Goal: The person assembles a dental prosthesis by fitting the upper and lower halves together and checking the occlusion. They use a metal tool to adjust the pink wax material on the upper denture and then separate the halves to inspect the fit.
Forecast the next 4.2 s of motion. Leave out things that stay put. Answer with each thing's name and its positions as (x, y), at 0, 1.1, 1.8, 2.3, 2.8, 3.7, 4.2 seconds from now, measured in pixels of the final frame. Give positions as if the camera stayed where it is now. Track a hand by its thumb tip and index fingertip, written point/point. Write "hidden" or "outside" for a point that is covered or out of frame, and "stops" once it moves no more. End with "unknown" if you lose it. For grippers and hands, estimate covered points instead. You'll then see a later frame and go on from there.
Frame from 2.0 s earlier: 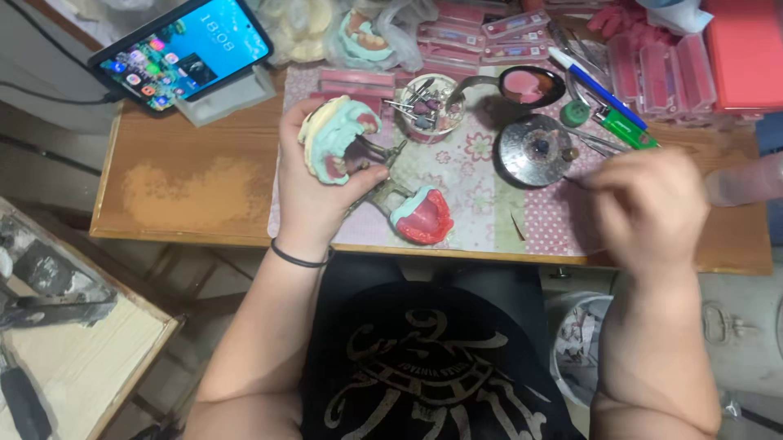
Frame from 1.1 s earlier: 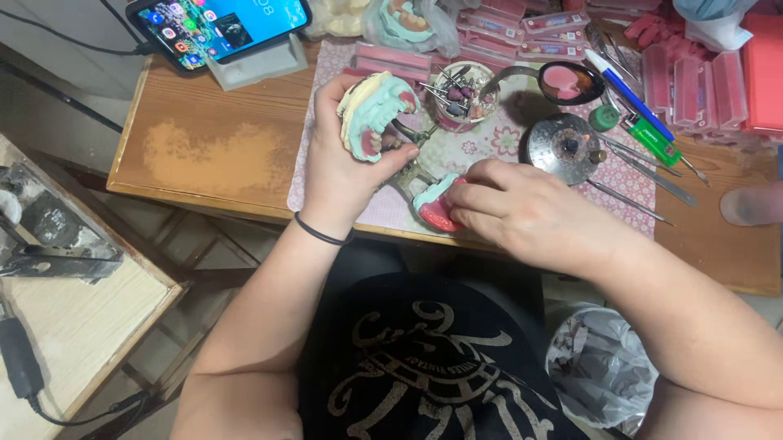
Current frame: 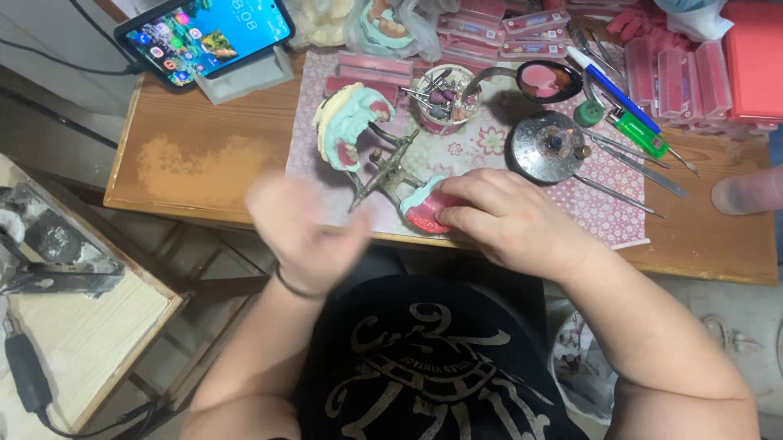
dental articulator with plaster casts and wax dentures: (384, 165) (388, 164) (389, 159) (391, 157) (384, 158) (397, 177) (370, 165)
small red wax piece: (427, 221) (445, 189) (555, 194) (662, 114) (606, 98) stops
left hand: (378, 201)/(327, 179) (437, 224)/(436, 220) (439, 225)/(436, 216) (439, 224)/(423, 199) (439, 223)/(418, 196) (426, 234)/(420, 124) (354, 173)/(360, 67)
right hand: (445, 226)/(445, 213) (443, 224)/(441, 216) (574, 198)/(568, 182) (648, 141)/(650, 123) (628, 153)/(614, 173) (429, 205)/(466, 146) (396, 158)/(415, 102)

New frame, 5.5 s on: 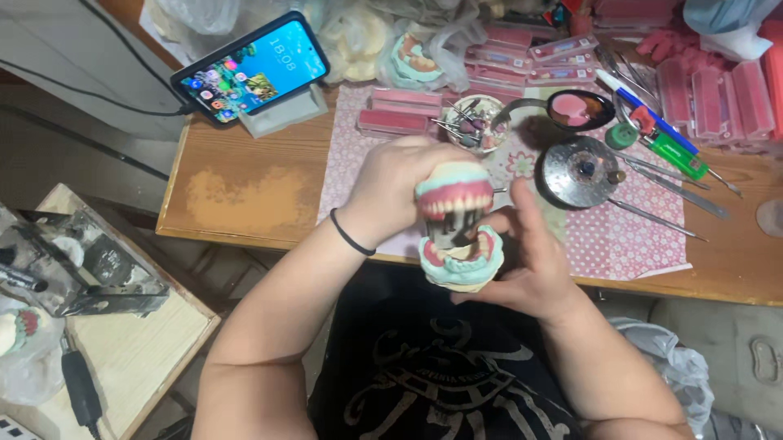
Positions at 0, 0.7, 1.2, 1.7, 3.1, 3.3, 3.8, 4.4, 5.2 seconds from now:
dental articulator with plaster casts and wax dentures: (456, 224) (477, 232) (473, 229) (470, 231) (467, 231) (468, 231) (468, 230) (468, 231) (472, 202)
left hand: (464, 191)/(471, 162) (446, 187)/(489, 169) (476, 267)/(479, 183) (479, 264)/(482, 189) (473, 268)/(475, 182) (473, 267)/(476, 183) (471, 266)/(475, 182) (471, 265)/(475, 182) (488, 263)/(460, 147)
right hand: (445, 298)/(512, 181) (467, 291)/(507, 188) (468, 288)/(503, 183) (465, 290)/(502, 185) (461, 284)/(502, 183) (462, 285)/(503, 182) (461, 285)/(502, 183) (462, 286)/(503, 182) (501, 257)/(513, 174)

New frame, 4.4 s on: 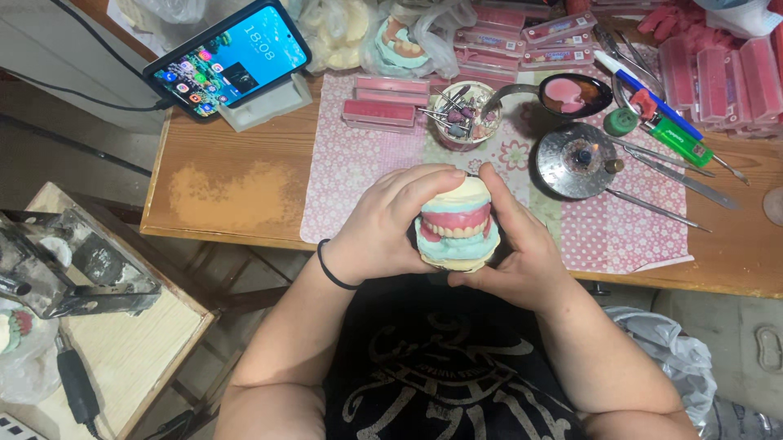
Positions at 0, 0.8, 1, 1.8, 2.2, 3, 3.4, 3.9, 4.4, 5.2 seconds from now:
dental articulator with plaster casts and wax dentures: (456, 224) (459, 194) (460, 194) (459, 198) (458, 199) (456, 199) stops
left hand: (461, 259)/(462, 172) (476, 258)/(446, 136) (477, 261)/(448, 137) (475, 264)/(444, 141) (475, 263)/(444, 142) (473, 262)/(443, 144) (470, 262)/(440, 146) (467, 257)/(440, 148) (472, 249)/(447, 145) (468, 248)/(446, 147)
right hand: (452, 281)/(494, 172) (489, 252)/(503, 163) (486, 253)/(502, 166) (482, 256)/(504, 168) (479, 257)/(504, 168) (476, 256)/(503, 170) (471, 257)/(502, 171) (464, 254)/(501, 171) (460, 250)/(500, 173) (459, 249)/(499, 173)

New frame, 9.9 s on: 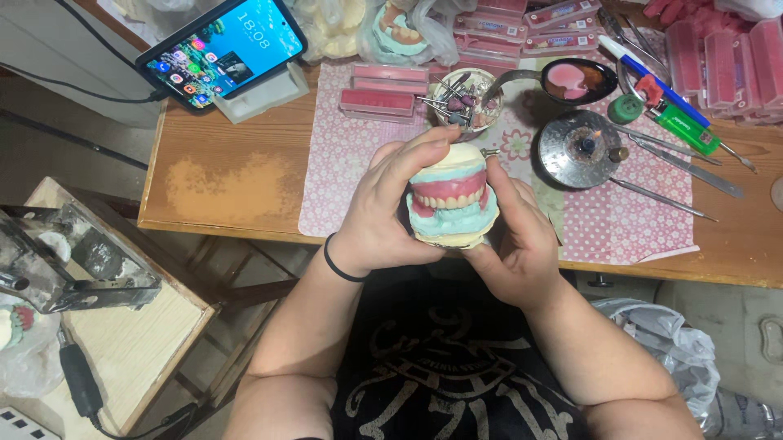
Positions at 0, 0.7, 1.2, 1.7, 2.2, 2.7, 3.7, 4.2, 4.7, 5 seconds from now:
left hand: (468, 243)/(448, 143) (479, 252)/(454, 141) (479, 247)/(458, 143) (477, 244)/(455, 145) (480, 244)/(450, 137) (475, 243)/(439, 147) (468, 237)/(443, 157) stops
right hand: (459, 241)/(497, 163) (453, 254)/(509, 191) (450, 247)/(505, 208) (453, 246)/(504, 205) (455, 244)/(498, 192) (456, 239)/(488, 187) (451, 240)/(482, 186) stops

